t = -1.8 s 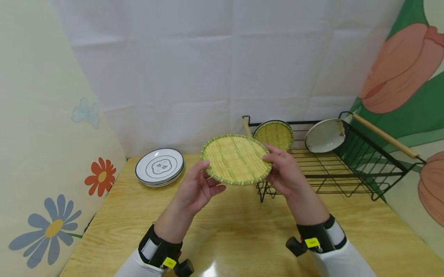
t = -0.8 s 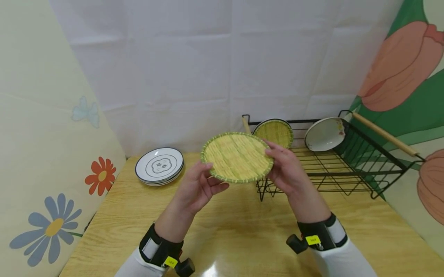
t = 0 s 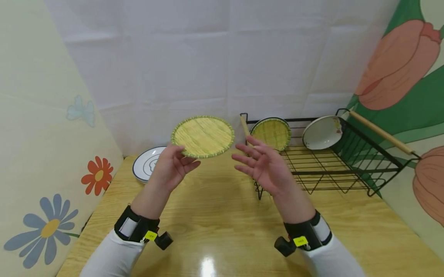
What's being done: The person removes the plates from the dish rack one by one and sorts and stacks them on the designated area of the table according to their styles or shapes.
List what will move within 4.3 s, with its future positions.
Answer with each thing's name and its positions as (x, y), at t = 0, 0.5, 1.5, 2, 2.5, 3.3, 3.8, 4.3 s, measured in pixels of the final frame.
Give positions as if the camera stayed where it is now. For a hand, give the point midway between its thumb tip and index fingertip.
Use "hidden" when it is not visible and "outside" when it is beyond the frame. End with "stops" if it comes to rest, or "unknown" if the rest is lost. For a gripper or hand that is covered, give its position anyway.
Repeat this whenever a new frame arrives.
yellow-green bamboo-pattern plate: (203, 137) (172, 141) (156, 164) stops
left hand: (197, 142) (172, 149) (158, 171) (156, 171) (148, 172) (145, 172) (157, 167) (185, 163)
right hand: (259, 141) (225, 147) (200, 169) (198, 171) (197, 174) (196, 175) (199, 161) (231, 128)

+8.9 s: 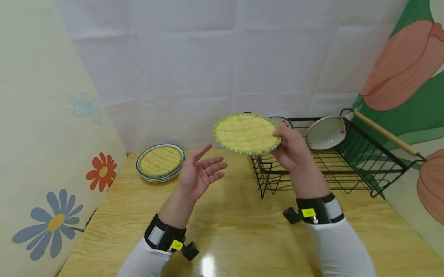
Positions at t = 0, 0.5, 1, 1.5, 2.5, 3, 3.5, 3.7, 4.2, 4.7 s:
yellow-green bamboo-pattern plate: (247, 134) (238, 148) (236, 150) (235, 150) (231, 145) (204, 133) (175, 135) (168, 142) (160, 156) (159, 158)
left hand: (218, 148) (218, 151) (218, 151) (220, 152) (215, 149) (193, 139) (172, 142) (166, 148) (159, 163) (158, 165)
right hand: (278, 127) (271, 141) (270, 143) (269, 142) (272, 136) (261, 138) (230, 128) (220, 136) (207, 157) (201, 164)

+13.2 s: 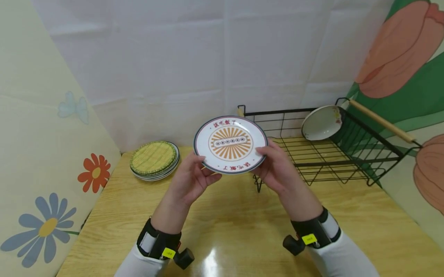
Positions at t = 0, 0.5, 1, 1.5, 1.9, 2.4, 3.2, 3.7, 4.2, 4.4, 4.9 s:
white plate with orange sunburst: (231, 144) (230, 144) (226, 138) (202, 131) (173, 127) (149, 140) (149, 153) stops
left hand: (215, 149) (215, 147) (210, 143) (191, 138) (166, 136) (146, 148) (146, 159) (145, 162) stops
right hand: (264, 139) (262, 138) (268, 134) (257, 130) (236, 128) (210, 137) (194, 160) (192, 164) stops

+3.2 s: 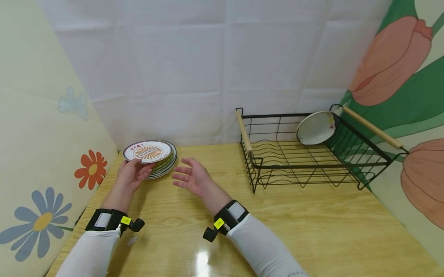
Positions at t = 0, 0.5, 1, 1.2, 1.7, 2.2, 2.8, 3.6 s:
left hand: (144, 157) (143, 160) (144, 162) (143, 162) (144, 163) (142, 164) (155, 154) (215, 157)
right hand: (191, 159) (189, 163) (189, 165) (190, 165) (190, 166) (190, 166) (204, 143) (294, 82)

